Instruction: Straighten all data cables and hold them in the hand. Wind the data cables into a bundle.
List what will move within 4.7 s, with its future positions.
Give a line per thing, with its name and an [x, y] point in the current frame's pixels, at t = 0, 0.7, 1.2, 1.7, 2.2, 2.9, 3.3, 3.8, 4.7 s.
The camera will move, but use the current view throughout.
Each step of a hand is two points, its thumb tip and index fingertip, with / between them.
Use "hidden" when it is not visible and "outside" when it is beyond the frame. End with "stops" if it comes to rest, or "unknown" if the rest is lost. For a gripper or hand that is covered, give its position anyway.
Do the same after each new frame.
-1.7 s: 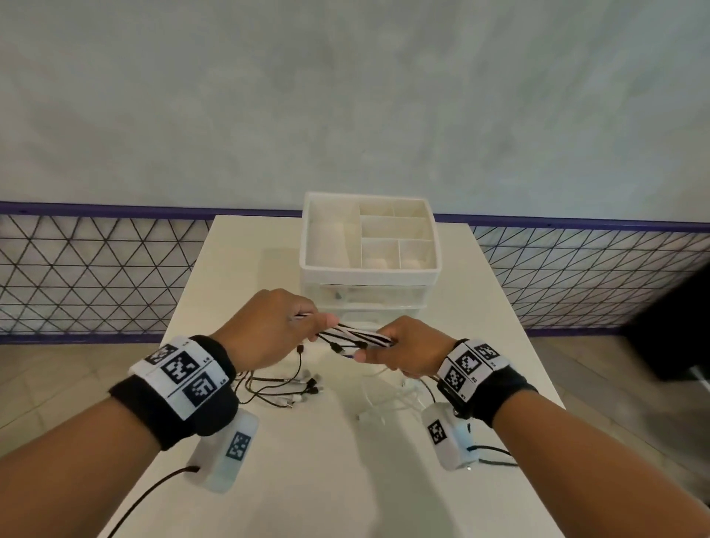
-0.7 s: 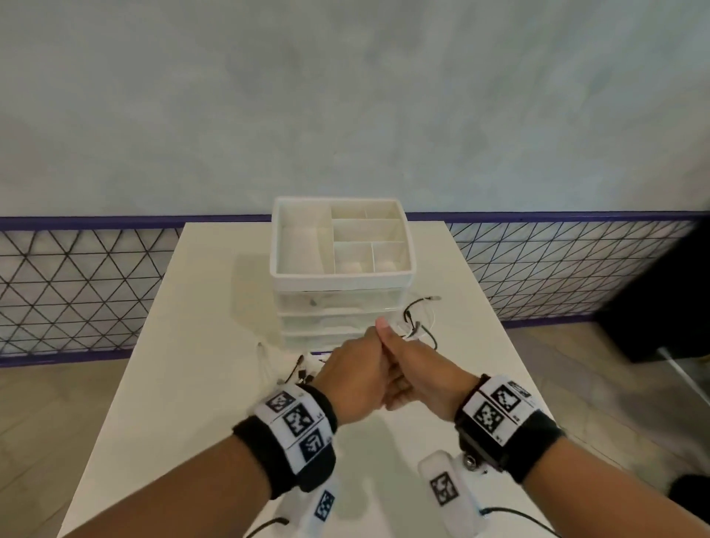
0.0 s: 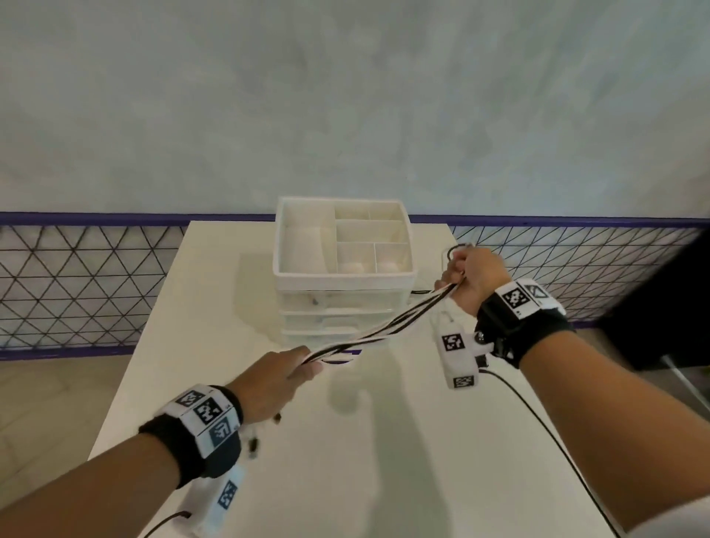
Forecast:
bundle of black and white data cables: [383, 331] [406, 407] [334, 374] [327, 375] [333, 376] [334, 376] [332, 386] [331, 379] [331, 374]
left hand: [319, 362]/[309, 379] [331, 383]/[328, 398] [291, 333]/[320, 365] [305, 348]/[318, 364] [316, 344]/[331, 362] [307, 339]/[310, 357] [305, 350]/[309, 362] [313, 348]/[321, 375] [306, 350]/[300, 370]
right hand: [459, 263]/[460, 257] [446, 363]/[457, 356] [342, 383]/[323, 374] [323, 379]/[329, 387] [316, 387]/[325, 381] [322, 369]/[302, 354] [309, 411]/[316, 357] [308, 405]/[327, 373] [311, 386]/[317, 364]

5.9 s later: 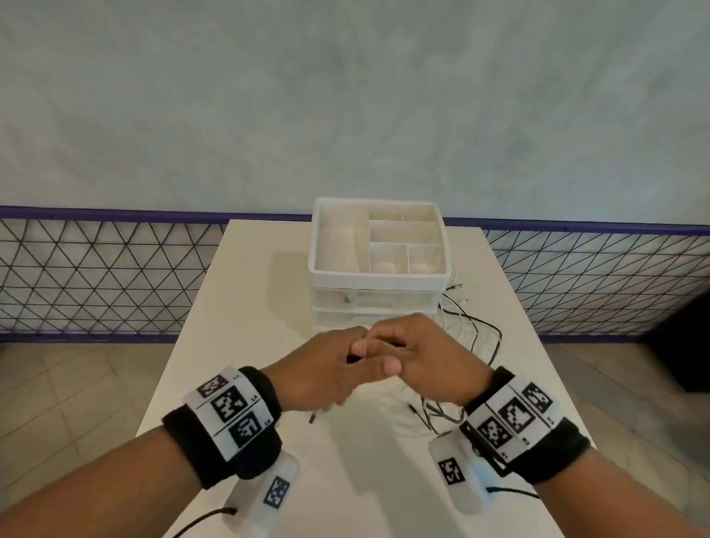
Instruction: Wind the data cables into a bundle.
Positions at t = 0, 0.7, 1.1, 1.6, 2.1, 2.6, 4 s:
bundle of black and white data cables: [372, 357] [366, 312] [328, 333] [360, 367] [356, 369] [334, 339] [313, 342]
left hand: [404, 360]/[392, 366] [408, 270]/[403, 308] [315, 260]/[324, 306] [397, 382]/[375, 378] [395, 374]/[389, 383] [381, 318]/[372, 336] [344, 305]/[339, 333]
right hand: [356, 346]/[360, 365] [386, 295]/[362, 303] [370, 354]/[356, 332] [372, 347]/[379, 312] [363, 349]/[359, 343] [361, 333]/[344, 345] [392, 307]/[363, 304]

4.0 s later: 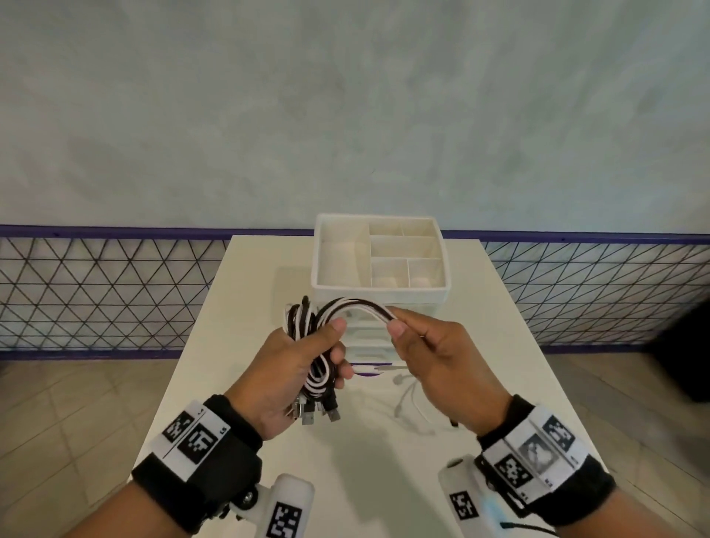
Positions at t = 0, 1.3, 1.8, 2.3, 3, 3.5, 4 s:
bundle of black and white data cables: [317, 357] [325, 377] [340, 385] [324, 353] [319, 337] [317, 330] [319, 346]
left hand: [347, 320]/[343, 348] [362, 400]/[357, 396] [386, 382]/[378, 382] [353, 322]/[342, 341] [349, 318]/[348, 336] [342, 285]/[342, 323] [348, 327]/[345, 337]
right hand: [394, 321]/[366, 320] [383, 357]/[375, 346] [372, 351]/[364, 344] [387, 329]/[367, 312] [372, 356]/[346, 334] [377, 341]/[371, 356] [358, 370]/[357, 336]

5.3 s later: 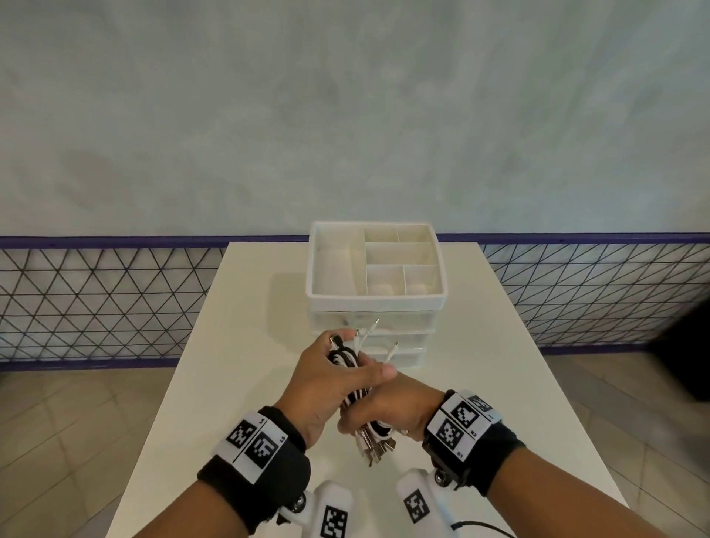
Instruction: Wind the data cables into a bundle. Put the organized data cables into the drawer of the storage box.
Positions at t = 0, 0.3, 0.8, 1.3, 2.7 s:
bundle of black and white data cables: [359, 390] [356, 389] [361, 385] [410, 370] [375, 368]
translucent plastic storage box drawer: [379, 358] [379, 358] [379, 358] [379, 358] [365, 376]
left hand: [392, 372]/[364, 334] [365, 355]/[359, 344] [366, 356]/[362, 357] [363, 351]/[366, 361] [367, 373]/[366, 354]
right hand: [342, 430]/[323, 389] [347, 423]/[337, 404] [346, 405]/[343, 380] [403, 392]/[398, 379] [376, 386]/[369, 369]

